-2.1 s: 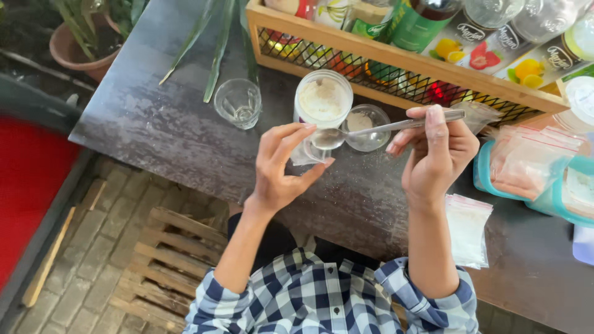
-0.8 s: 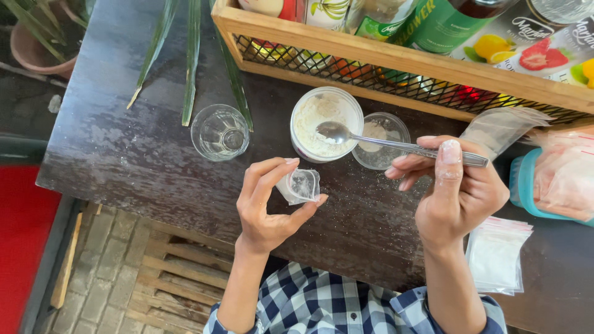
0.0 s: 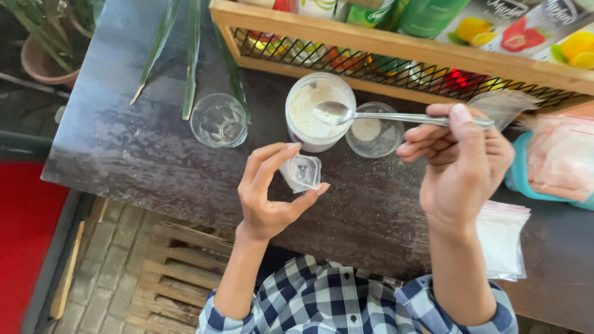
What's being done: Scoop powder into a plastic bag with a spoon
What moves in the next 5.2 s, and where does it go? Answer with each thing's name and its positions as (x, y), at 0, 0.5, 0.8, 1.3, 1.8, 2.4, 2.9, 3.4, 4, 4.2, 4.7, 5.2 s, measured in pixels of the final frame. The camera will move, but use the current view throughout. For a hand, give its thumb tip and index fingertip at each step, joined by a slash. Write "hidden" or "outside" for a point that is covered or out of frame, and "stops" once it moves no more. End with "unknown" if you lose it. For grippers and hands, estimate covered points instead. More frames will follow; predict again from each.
long metal spoon: (399, 117) (413, 141) (402, 150) (374, 165) (359, 180) (382, 153) (374, 123) (356, 129) stops
small clear zip bag: (301, 173) (299, 187) (294, 192) (293, 191) (293, 188) (295, 183) (268, 177) (308, 215) (413, 239) (413, 243) (423, 258) (418, 251)
left hand: (324, 183)/(295, 151) (326, 200)/(295, 159) (322, 201)/(293, 163) (323, 198)/(295, 162) (323, 198)/(293, 160) (315, 194)/(284, 156) (250, 169)/(268, 135) (323, 221)/(324, 176) (394, 258)/(399, 247) (396, 256)/(393, 252) (400, 264)/(400, 263) (391, 263)/(394, 239)
right hand: (456, 112)/(429, 112) (490, 131)/(447, 145) (468, 138)/(427, 144) (418, 157)/(392, 159) (384, 187)/(363, 184) (437, 144)/(408, 149) (400, 133)/(387, 123) (418, 227)/(411, 208) (418, 250)/(420, 251) (424, 250)/(426, 250) (415, 262)/(420, 253) (422, 261)/(421, 255)

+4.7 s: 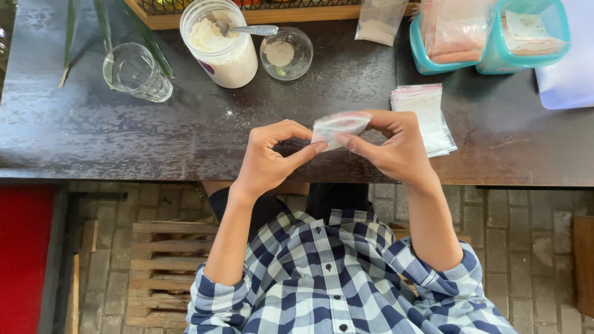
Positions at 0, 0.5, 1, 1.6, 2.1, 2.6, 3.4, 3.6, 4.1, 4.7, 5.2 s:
long metal spoon: (246, 30) (246, 30) (246, 30) (246, 30) (246, 30) (246, 30) (257, 7) (263, 9) (258, 17) (264, 10) (287, 22)
small clear zip bag: (338, 131) (337, 131) (330, 123) (292, 130) (266, 136) (226, 122) (199, 91) (207, 95) (208, 91) (209, 93) (204, 93)
left hand: (322, 145)/(320, 142) (312, 144)/(307, 120) (334, 151)/(295, 101) (307, 133)/(284, 88) (298, 148)/(269, 90) (252, 138)/(220, 79) (223, 95)/(193, 59) (232, 98)/(199, 67) (237, 93)/(200, 64) (238, 94)/(201, 65) (232, 98)/(192, 67)
right hand: (332, 136)/(333, 125) (344, 139)/(340, 133) (332, 129)/(334, 123) (317, 141)/(303, 123) (351, 131)/(348, 168) (274, 65)/(282, 23) outside outside outside/(268, 2) outside outside/(304, 3)

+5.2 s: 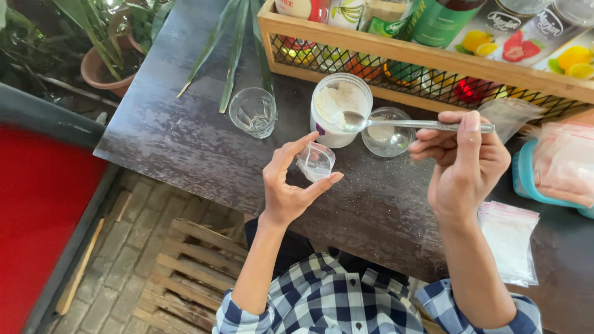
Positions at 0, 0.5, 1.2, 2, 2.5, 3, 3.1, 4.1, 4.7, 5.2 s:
long metal spoon: (414, 124) (401, 141) (388, 156) (375, 176) (376, 174) (399, 151) (406, 141) (388, 129) (382, 131) (400, 121)
right hand: (472, 118)/(441, 119) (460, 130)/(431, 133) (440, 152)/(416, 152) (406, 188)/(387, 181) (412, 183)/(393, 171) (454, 143)/(433, 146) (467, 136)/(443, 134) (418, 139)/(410, 133) (417, 135)/(405, 129) (454, 125)/(435, 120)

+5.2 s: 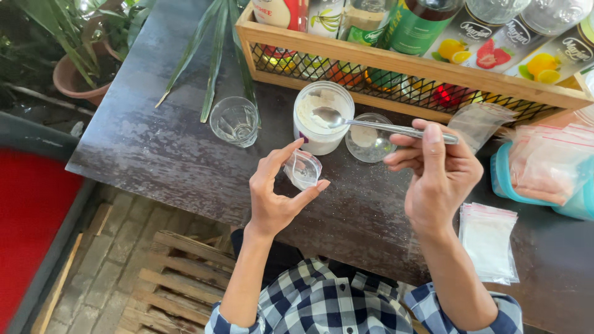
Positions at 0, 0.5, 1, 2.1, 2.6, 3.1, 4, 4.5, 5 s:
long metal spoon: (383, 126) (380, 147) (365, 164) (389, 127) (353, 126) stops
small clear zip bag: (303, 170) (297, 169) (295, 171) (293, 170) (298, 199) (427, 263) (452, 260) (449, 257) (465, 242)
left hand: (329, 182)/(302, 141) (321, 179)/(295, 144) (321, 179)/(295, 146) (299, 170)/(295, 136) (295, 189)/(311, 157) (440, 275)/(447, 248) (431, 255)/(437, 253) (436, 265)/(451, 236) (469, 260)/(480, 243)
right hand: (435, 130)/(416, 125) (433, 144)/(412, 142) (411, 163)/(394, 159) (426, 141)/(417, 132) (379, 170)/(408, 117) (443, 283)/(440, 258) (465, 266)/(469, 270) (457, 263)/(455, 266) (488, 251)/(488, 251)

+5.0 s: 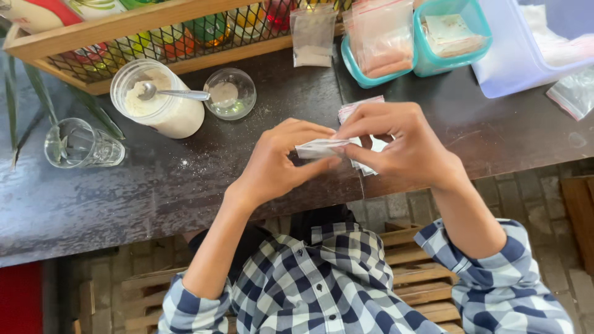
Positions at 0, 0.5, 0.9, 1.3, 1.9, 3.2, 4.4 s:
small clear zip bag: (321, 148) (306, 56) (313, 53) (312, 42) stops
small clear zip bag: (364, 111) (364, 111) (364, 111) (364, 111) (364, 111) (364, 111) (206, 178)
left hand: (338, 162)/(338, 142) (300, 64)/(291, 69) (301, 61)/(302, 59) (296, 55)/(289, 45) (337, 132)/(334, 120) (362, 164)/(365, 160) (177, 191)/(158, 186)
right hand: (339, 146)/(332, 146) (318, 48)/(324, 49) (327, 40)/(329, 35) (327, 24)/(327, 3) (402, 90)/(401, 78) (419, 136)/(410, 126) (218, 160)/(218, 157)

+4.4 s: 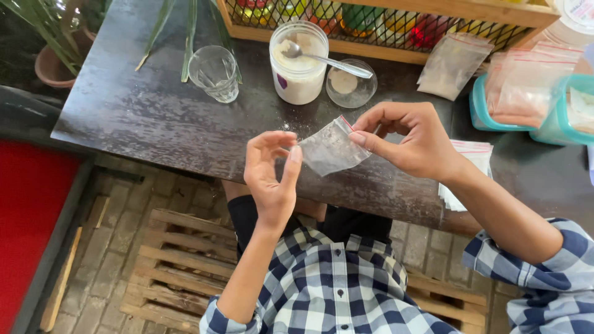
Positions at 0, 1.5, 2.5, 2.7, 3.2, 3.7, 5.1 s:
long metal spoon: (327, 60) (327, 60) (327, 60) (327, 60) (327, 60) (327, 60) (341, 31)
small clear zip bag: (332, 147) (336, 153) (344, 155) (345, 150) (344, 146) (329, 137) (284, 107)
left hand: (300, 148)/(284, 136) (357, 148)/(344, 122) (372, 171)/(360, 123) (369, 166)/(361, 120) (369, 155)/(366, 119) (352, 145)/(341, 108) (308, 107)/(278, 76)
right hand: (354, 136)/(354, 133) (357, 145)/(351, 141) (357, 143)/(356, 135) (357, 138)/(357, 132) (358, 143)/(354, 136) (368, 125)/(361, 98) (352, 16)/(346, 22)

